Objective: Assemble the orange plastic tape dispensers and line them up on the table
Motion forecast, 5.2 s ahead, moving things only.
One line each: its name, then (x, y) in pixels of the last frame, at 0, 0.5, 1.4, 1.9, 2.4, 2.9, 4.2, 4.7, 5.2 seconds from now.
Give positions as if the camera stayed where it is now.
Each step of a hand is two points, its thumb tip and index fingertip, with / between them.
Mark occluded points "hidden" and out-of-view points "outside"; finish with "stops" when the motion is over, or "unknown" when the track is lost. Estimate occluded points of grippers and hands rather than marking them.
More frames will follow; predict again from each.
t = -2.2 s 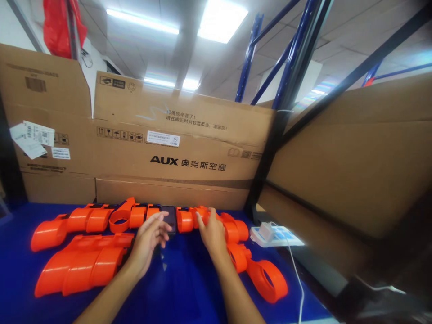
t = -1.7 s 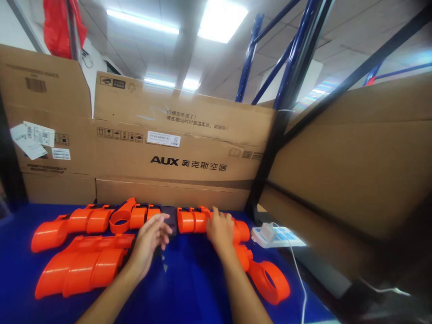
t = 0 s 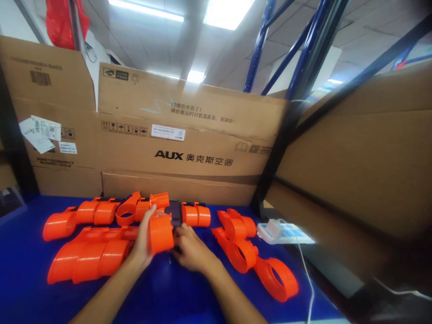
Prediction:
orange tape dispenser: (161, 228) (170, 241) (172, 249) (169, 249) (168, 250) (175, 251) hidden hidden (161, 238)
small metal blade: hidden (192, 218) (194, 211) (193, 213) (194, 213) (190, 211) hidden hidden (164, 200)
left hand: (158, 206)/(163, 212) (170, 214)/(169, 215) (175, 215)/(175, 220) (173, 214)/(175, 225) (174, 215)/(175, 224) (176, 217)/(176, 218) unknown
right hand: (173, 250)/(170, 250) (198, 219)/(198, 223) (203, 210)/(201, 212) (202, 211)/(200, 215) (203, 212)/(200, 216) (201, 212)/(198, 210) (182, 231)/(177, 223) (178, 240)/(169, 231) (176, 238)/(169, 232)

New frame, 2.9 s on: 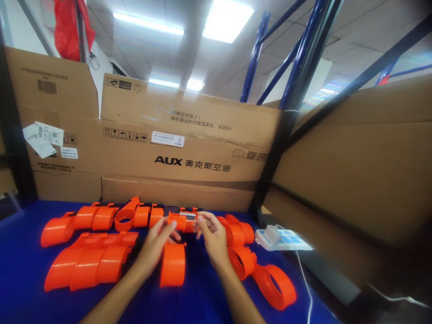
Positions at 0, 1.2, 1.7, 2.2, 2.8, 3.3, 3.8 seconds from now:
orange tape dispenser: (173, 257) hidden hidden (160, 244) (173, 255) (174, 261) (174, 264)
small metal blade: (188, 216) hidden hidden (163, 205) (172, 213) hidden hidden
right hand: (199, 217)/(197, 215) (180, 237)/(176, 228) (176, 245)/(168, 236) (174, 244)/(167, 238) (190, 225)/(188, 213) (190, 227)/(185, 216) (189, 229)/(183, 216)

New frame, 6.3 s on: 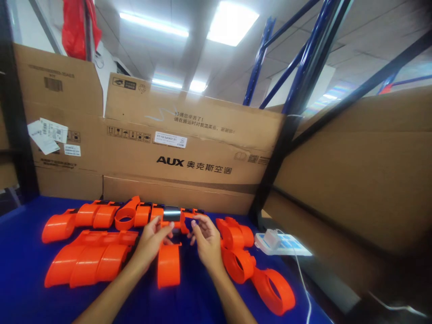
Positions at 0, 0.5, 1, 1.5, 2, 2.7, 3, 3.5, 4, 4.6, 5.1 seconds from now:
orange tape dispenser: (169, 257) (170, 262) (171, 265) (171, 264) (171, 262) (168, 273) (168, 275) (163, 267) (174, 277) (176, 260) (191, 248)
blue plastic side piece: (190, 223) (190, 226) (187, 229) (186, 229) (185, 229) (181, 231) (179, 230) (170, 224) (176, 231) (168, 220) (184, 225)
left hand: (174, 222)/(172, 220) (178, 226)/(177, 221) (178, 227)/(177, 221) (179, 227)/(178, 222) (176, 224)/(175, 222) (184, 232)/(187, 227) (181, 230)/(184, 228) (168, 215)/(177, 221) (177, 226)/(183, 224) (167, 217)/(175, 215) (174, 226)/(174, 214)
right hand: (192, 222)/(193, 217) (190, 225)/(193, 222) (187, 231)/(185, 232) (186, 233)/(185, 234) (189, 231)/(187, 233) (187, 225)/(188, 226) (191, 223)/(186, 227) (195, 270)/(200, 277) (192, 231)/(200, 246) (189, 229)/(183, 223) (193, 231)/(191, 218)

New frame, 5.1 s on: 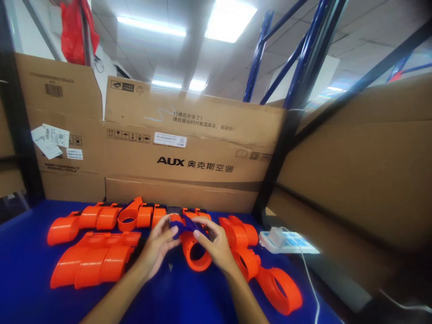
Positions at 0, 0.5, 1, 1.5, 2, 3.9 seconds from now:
orange tape dispenser: (193, 248) (189, 247) (169, 231) (169, 230) (183, 254) (219, 216)
blue plastic side piece: (186, 225) (187, 228) (185, 236) (183, 235) (178, 226) hidden
left hand: (176, 226)/(176, 214) (175, 233)/(174, 212) (178, 227)/(173, 218) (175, 224)/(173, 214) (169, 219)/(170, 216) (167, 219)/(174, 217)
right hand: (195, 231)/(193, 218) (189, 235)/(190, 218) (180, 248)/(185, 220) (182, 246)/(186, 218) (198, 230)/(184, 223) (220, 214)/(226, 207)

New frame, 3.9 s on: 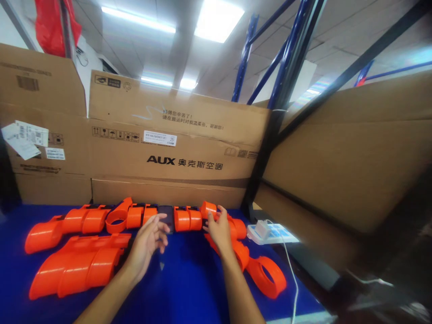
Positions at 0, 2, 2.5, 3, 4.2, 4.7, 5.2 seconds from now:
orange tape dispenser: (238, 254) hidden (145, 232) hidden (158, 253) (159, 255) (160, 249)
small metal blade: hidden hidden hidden hidden (183, 212) (180, 212) (173, 208)
right hand: (211, 211)/(216, 203) (170, 236)/(170, 235) (168, 257)/(165, 253) (175, 251)/(173, 250) (186, 213)/(186, 214) (183, 215)/(184, 217) (184, 214)/(182, 207)

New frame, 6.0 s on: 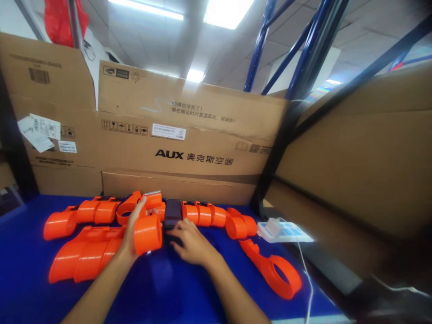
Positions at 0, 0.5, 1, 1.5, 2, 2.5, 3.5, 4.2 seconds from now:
orange tape dispenser: (149, 229) (155, 235) (162, 241) (169, 247) (172, 251) (172, 251) (170, 256) (172, 255)
small metal blade: (153, 193) (160, 197) (166, 201) (172, 205) hidden hidden hidden hidden
black plastic blade cover: hidden hidden (182, 238) (188, 207) (179, 211) (176, 210) stops
right hand: (173, 242)/(167, 232) (172, 247)/(168, 240) (180, 242)/(180, 237) (195, 212)/(194, 205) (187, 216)/(185, 209) (187, 215)/(184, 207) (193, 213)/(196, 210) (188, 219)/(189, 225)

